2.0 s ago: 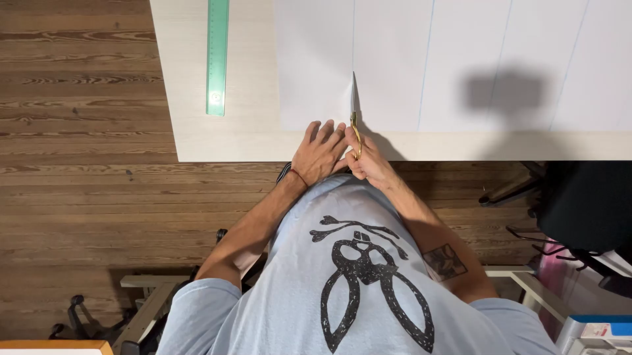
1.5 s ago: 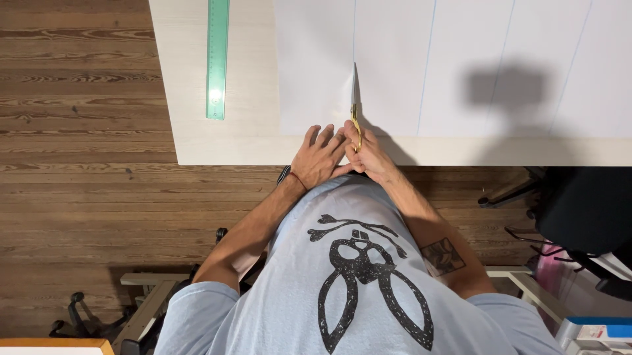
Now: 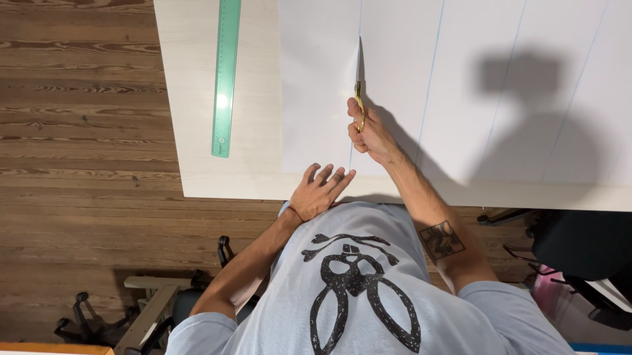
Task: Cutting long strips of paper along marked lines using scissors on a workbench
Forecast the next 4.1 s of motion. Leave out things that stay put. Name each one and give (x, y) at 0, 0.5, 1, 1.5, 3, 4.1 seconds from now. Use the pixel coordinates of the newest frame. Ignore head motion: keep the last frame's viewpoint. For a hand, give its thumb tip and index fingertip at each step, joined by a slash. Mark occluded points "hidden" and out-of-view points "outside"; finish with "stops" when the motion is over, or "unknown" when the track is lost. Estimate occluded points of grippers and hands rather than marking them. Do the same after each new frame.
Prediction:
gold-handled scissors: (358, 89) (361, 60) (362, 40) (364, 15) (412, 217) (407, 190)
left hand: (349, 200)/(353, 173) (342, 180)/(353, 172) (341, 178)/(352, 171) (341, 182)/(353, 173) (395, 187)/(399, 178) (418, 176)/(411, 163)
right hand: (351, 93)/(350, 111) (352, 64)/(352, 85) (353, 43)/(352, 66) (355, 19)/(356, 45) (412, 226)/(401, 239) (402, 204)/(389, 211)

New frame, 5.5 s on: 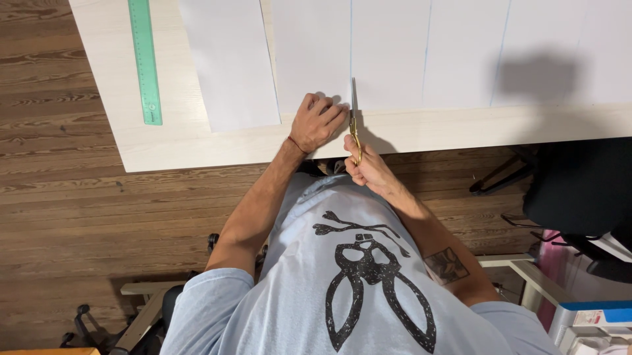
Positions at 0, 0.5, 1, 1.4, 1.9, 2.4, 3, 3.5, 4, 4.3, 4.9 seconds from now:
gold-handled scissors: (353, 120) (353, 111) (353, 99) (350, 90) (351, 84) (352, 72) (351, 57) (350, 33) (349, 10) outside outside
left hand: (347, 118)/(345, 113) (345, 117)/(344, 116) (344, 117)/(343, 114) (342, 117)/(338, 117) (353, 130)/(347, 110) (355, 134)/(347, 111) (353, 135)/(350, 107) (353, 131)/(351, 101) (351, 127)/(352, 97) (350, 128)/(351, 99) (343, 116)/(351, 97)
right hand: (349, 135)/(343, 151) (349, 121)/(344, 139) (349, 106)/(345, 127) (346, 95)/(347, 122) (347, 91)/(349, 114) (347, 82)/(348, 106) (346, 68)/(344, 89) (344, 42)/(343, 65) (346, 20)/(342, 46) (345, 5)/(343, 32) outside/(346, 9)

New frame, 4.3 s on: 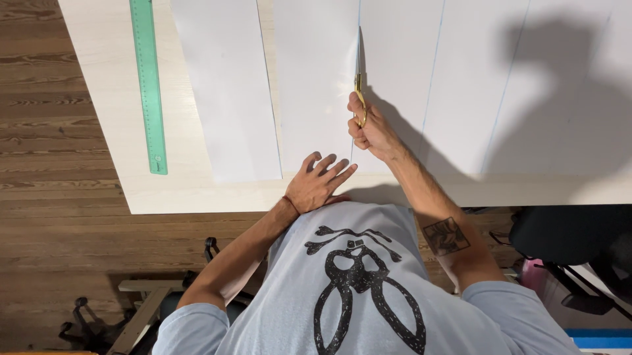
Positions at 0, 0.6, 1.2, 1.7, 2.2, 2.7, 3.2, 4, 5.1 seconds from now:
gold-handled scissors: (358, 81) (359, 61) (361, 29) (361, 5) (369, 11) (438, 116) (408, 201) (419, 198) (414, 196)
white paper strip: (315, 85) (315, 85) (315, 85) (315, 85) (315, 85) (312, 90) (237, 106) (279, 148) (279, 148)
left hand: (351, 196)/(354, 167) (345, 186)/(354, 167) (337, 175)/(353, 164) (336, 174)/(352, 164) (349, 193)/(355, 167) (314, 158)/(319, 152) (253, 160)/(261, 149) (409, 178)/(412, 171) (421, 183)/(420, 178)
right hand: (353, 91)/(350, 109) (355, 69)/(354, 92) (350, 38)/(359, 64) (351, 10)/(359, 40) (374, 14)/(367, 45) (455, 128)/(427, 138) (421, 214)/(397, 222) (416, 212)/(406, 221) (408, 210)/(400, 222)

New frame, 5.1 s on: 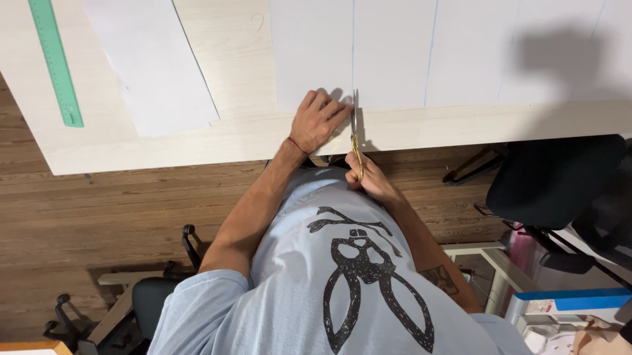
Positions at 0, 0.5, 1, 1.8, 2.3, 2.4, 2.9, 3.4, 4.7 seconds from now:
gold-handled scissors: (354, 138) (352, 134) (352, 126) (353, 109) (353, 95) (352, 93) (351, 79) (352, 68) (349, 12)
left hand: (348, 111)/(350, 108) (348, 120)/(349, 112) (345, 117)/(348, 111) (342, 116)/(345, 110) (344, 114)/(342, 114) (344, 114)/(341, 115) (344, 113)/(337, 117) (350, 119)/(342, 109) (347, 122)/(351, 97)
right hand: (349, 153)/(344, 168) (346, 152)/(340, 170) (348, 142)/(336, 156) (350, 118)/(342, 137) (350, 102)/(345, 126) (346, 101)/(343, 122) (345, 85)/(347, 111) (349, 72)/(347, 100) (344, 20)/(339, 48)

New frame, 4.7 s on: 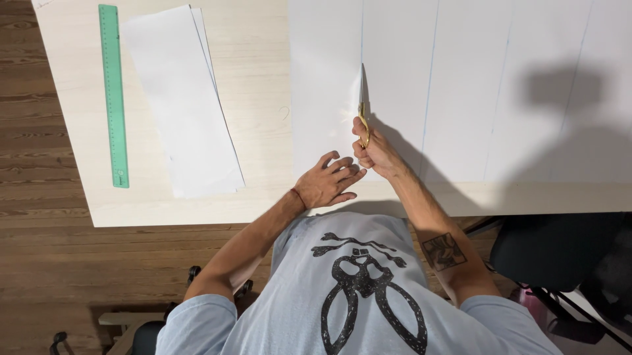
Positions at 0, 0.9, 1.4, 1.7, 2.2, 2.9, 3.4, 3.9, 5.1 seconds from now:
gold-handled scissors: (362, 108) (363, 73) (362, 59) (363, 47) (363, 32) (365, 35) (381, 120) (380, 159) (424, 209)
white paper strip: (326, 87) (326, 87) (326, 87) (326, 87) (326, 87) (326, 87) (302, 85) (188, 103) (308, 188)
left hand: (359, 197)/(362, 175) (357, 193)/(362, 171) (357, 191)/(362, 171) (357, 192)/(362, 172) (357, 192)/(363, 172) (351, 193)/(360, 172) (274, 154)/(256, 131) (181, 169)/(189, 173) (423, 184)/(419, 174)
right hand: (358, 115)/(353, 134) (357, 79)/(359, 101) (357, 64)/(358, 87) (356, 52)/(358, 76) (355, 34)/(358, 60) (366, 40)/(359, 64) (390, 132)/(376, 146) (396, 167)/(371, 178) (424, 223)/(416, 236)

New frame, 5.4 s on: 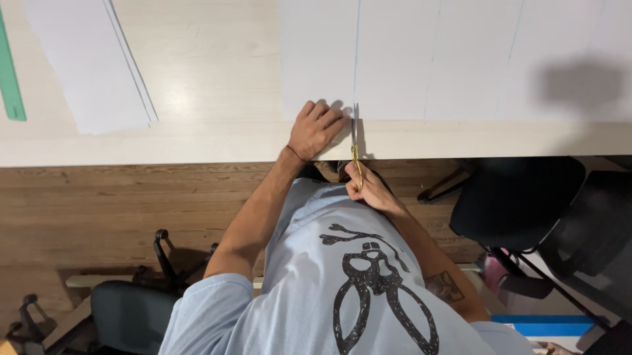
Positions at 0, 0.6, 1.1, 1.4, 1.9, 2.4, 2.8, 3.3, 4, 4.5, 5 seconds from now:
gold-handled scissors: (354, 148) (355, 148) (353, 140) (353, 133) (355, 123) (355, 111) (356, 98) (360, 76) (364, 55) (366, 32) (368, 4)
left hand: (348, 123)/(345, 122) (348, 123)/(346, 122) (346, 126)/(347, 122) (344, 124)/(347, 121) (344, 123)/(343, 124) (347, 123)/(340, 128) (346, 124)/(339, 129) (347, 128)/(338, 134) (359, 140)/(365, 97) (359, 136)/(366, 94) (356, 129)/(366, 90)
right hand: (351, 164)/(346, 180) (350, 163)/(341, 176) (348, 156)/(339, 168) (351, 145)/(341, 161) (351, 133)/(343, 149) (350, 114)/(342, 134) (353, 104)/(348, 128) (354, 81)/(349, 104) (359, 60)/(353, 87) (361, 35)/(346, 63) (364, 7)/(354, 37)

